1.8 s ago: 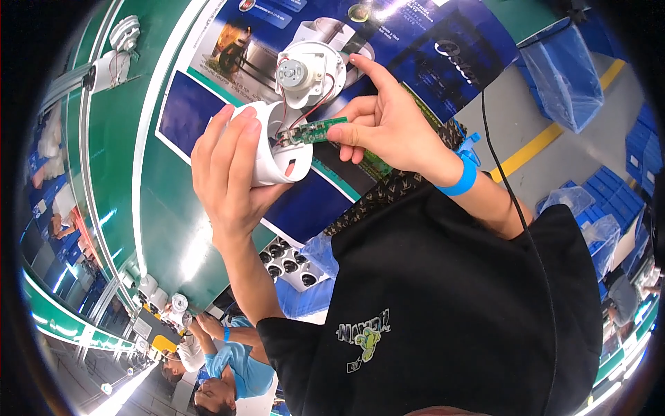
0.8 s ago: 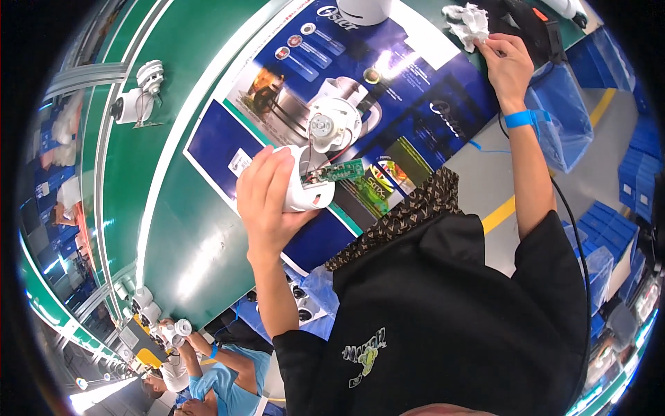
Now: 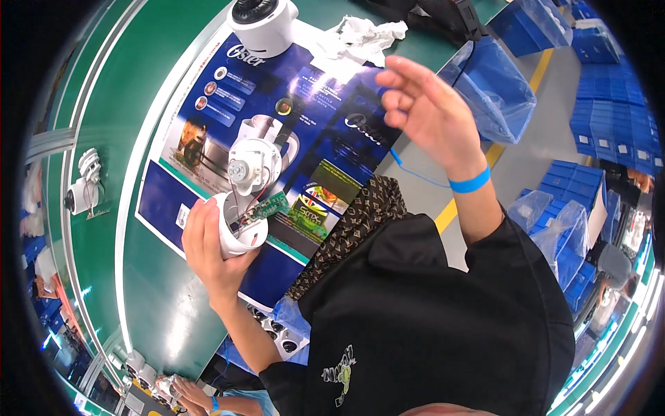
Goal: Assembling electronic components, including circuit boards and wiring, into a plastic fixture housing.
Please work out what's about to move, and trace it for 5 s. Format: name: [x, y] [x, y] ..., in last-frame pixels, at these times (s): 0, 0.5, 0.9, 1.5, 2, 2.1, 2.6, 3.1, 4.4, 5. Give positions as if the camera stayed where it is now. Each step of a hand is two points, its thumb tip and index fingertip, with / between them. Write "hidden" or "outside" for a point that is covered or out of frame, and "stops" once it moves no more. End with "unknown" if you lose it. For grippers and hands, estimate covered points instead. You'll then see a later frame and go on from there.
white cylindrical housing with black cap: [235, 226] [239, 221] [234, 225] [228, 229] [222, 231] [221, 228] [222, 238] [232, 237] [240, 240] [231, 244]
white motor assembly with wired circuit boards: [251, 166] [257, 159] [258, 166] [270, 180] [264, 202] [256, 193] [257, 203] [277, 207] [268, 209] [256, 222]
left hand: [255, 234]/[216, 205] [260, 230]/[222, 200] [262, 244]/[221, 196] [247, 254]/[221, 194] [229, 261]/[220, 197] [226, 261]/[215, 194] [238, 271]/[219, 202] [246, 265]/[228, 201] [260, 257]/[219, 214] [276, 259]/[214, 209]
right hand: [428, 78]/[389, 59] [313, 186]/[300, 156] [287, 208]/[282, 190] [265, 226]/[258, 222] [251, 241]/[247, 237] [250, 235]/[246, 234] [260, 236]/[255, 241] [265, 243]/[260, 240] [320, 208]/[316, 173] [283, 254]/[214, 180]

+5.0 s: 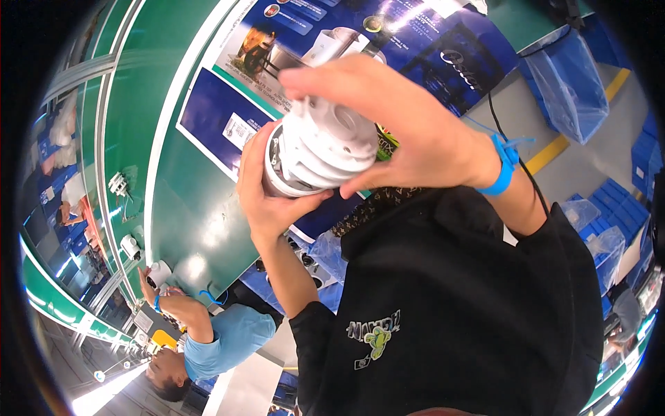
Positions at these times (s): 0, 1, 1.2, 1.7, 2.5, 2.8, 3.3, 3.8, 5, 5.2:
white cylindrical housing with black cap: [283, 166] [293, 154] [285, 154] [286, 153] [298, 171] [294, 141] [295, 144] [300, 137] [306, 154] [320, 157]
white motor assembly with wired circuit boards: [327, 140] [268, 138] [270, 151] [269, 153] [255, 152] [240, 189] [248, 189] [262, 172] [259, 116] [274, 122]
left hand: [331, 191]/[269, 125] [314, 184]/[262, 111] [315, 183]/[262, 109] [319, 182]/[261, 107] [269, 219]/[207, 142] [271, 203]/[226, 145] [284, 194]/[241, 156] [314, 167]/[262, 126] [261, 177]/[259, 96] [335, 205]/[271, 111]
right hand: [347, 185]/[287, 79] [289, 179]/[204, 91] [309, 198]/[204, 107] [308, 174]/[219, 111] [311, 198]/[261, 74] [312, 178]/[262, 81] [307, 189]/[267, 82] [308, 182]/[274, 79] [328, 170]/[283, 90] [352, 162]/[304, 96]

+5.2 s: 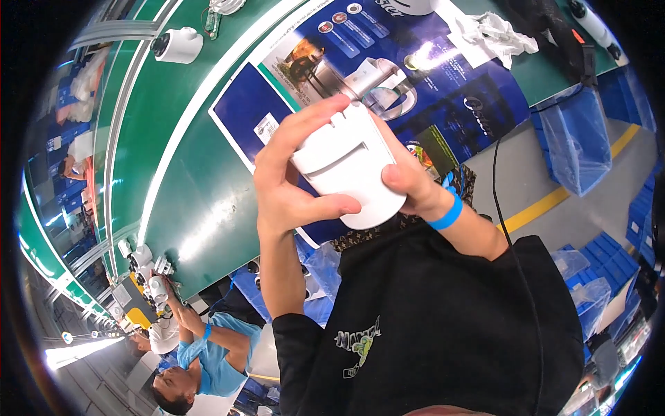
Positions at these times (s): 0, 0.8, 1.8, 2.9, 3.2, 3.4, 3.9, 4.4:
white cylindrical housing with black cap: [351, 168] [387, 200] outside [201, 8] stops
white motor assembly with wired circuit boards: [324, 127] [384, 202] hidden hidden hidden hidden hidden hidden
crumpled white tissue: [499, 36] [499, 36] [499, 36] [487, 32] [434, 36] [383, 55] [360, 71] [351, 73]
left hand: [362, 209]/[330, 115] [412, 266]/[309, 144] outside [358, 100]/[352, 77] [357, 91]/[348, 65] [384, 83]/[364, 58] [360, 68]/[369, 67] [322, 60]/[340, 64]
right hand: [385, 173]/[346, 113] [412, 257]/[409, 81] [494, 72]/[518, 45] [514, 43]/[516, 42] [477, 49]/[475, 59] [423, 58]/[426, 71] [408, 79]/[362, 79] [393, 92]/[354, 84]

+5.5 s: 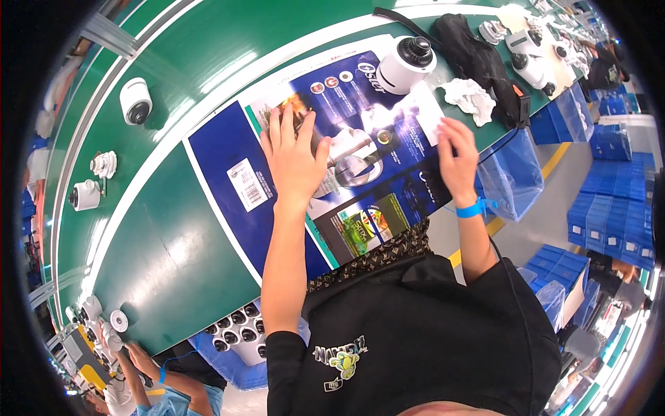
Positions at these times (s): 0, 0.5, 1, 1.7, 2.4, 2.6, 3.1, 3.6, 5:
left hand: [323, 137]/[310, 116] [323, 134]/[304, 110] [321, 136]/[301, 111] [310, 151]/[279, 114] unknown
right hand: [437, 135]/[441, 122] [389, 153]/[398, 118] [359, 160]/[369, 119] [365, 161]/[370, 118] [364, 157]/[371, 119] [362, 157]/[370, 120] [361, 160]/[369, 122] [359, 166]/[367, 127] [342, 283]/[348, 215]

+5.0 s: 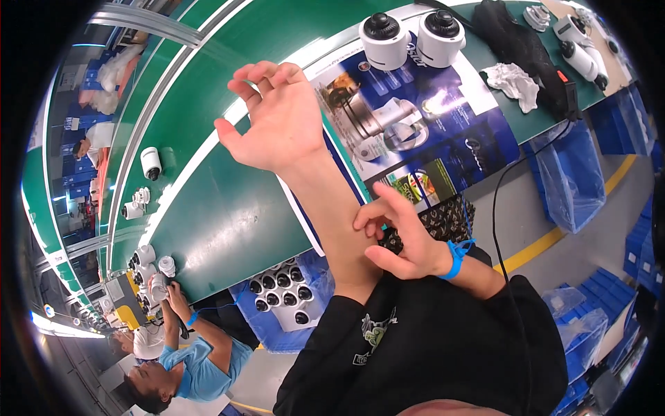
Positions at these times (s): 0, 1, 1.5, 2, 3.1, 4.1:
white cylindrical housing with black cap: [384, 42] [384, 42] [384, 42] [384, 42] [375, 43] [289, 143]
white motor assembly with wired circuit boards: outside outside outside [268, 39] [385, 120] [385, 120]
left hand: [220, 126]/[240, 92] [278, 7]/[261, 9] [327, 10]/[270, 5] [286, 56]/[247, 50] [387, 42]/[371, 12] [301, 159]/[265, 145]
right hand: [368, 252]/[373, 183] [416, 142]/[419, 108] [413, 147]/[415, 119] [417, 137]/[420, 115] [418, 127]/[419, 112] [348, 169]/[346, 153]

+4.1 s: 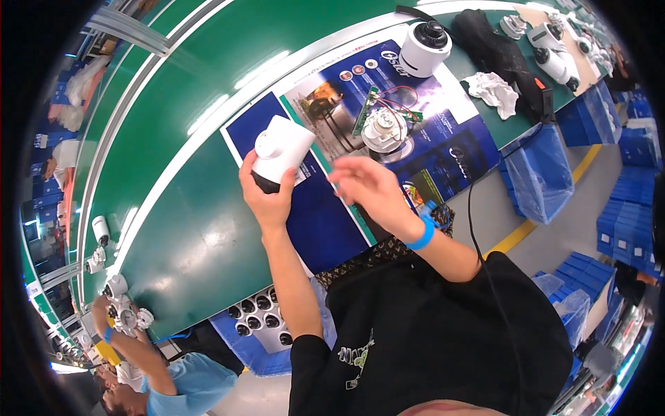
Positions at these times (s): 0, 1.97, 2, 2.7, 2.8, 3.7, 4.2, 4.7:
white cylindrical housing with black cap: [279, 152] [283, 152] [283, 151] [284, 145] [284, 153] [284, 173] [302, 186] [307, 193]
white motor assembly with wired circuit boards: [384, 129] [417, 142] [418, 142] [415, 143] [416, 143] [416, 147] [420, 134] [428, 128]
left hand: [293, 168]/[254, 153] [290, 168]/[252, 150] [290, 168]/[254, 150] [295, 169]/[259, 121] [297, 180]/[257, 131] [274, 201]/[269, 146] [284, 199]/[292, 159] [281, 199]/[296, 165]
right hand: [346, 179]/[342, 162] [383, 119]/[400, 115] [380, 118]/[398, 113] [377, 122]/[375, 106] [381, 126]/[378, 107] [374, 117]/[373, 110] [373, 165]/[364, 153] [370, 158]/[364, 146]

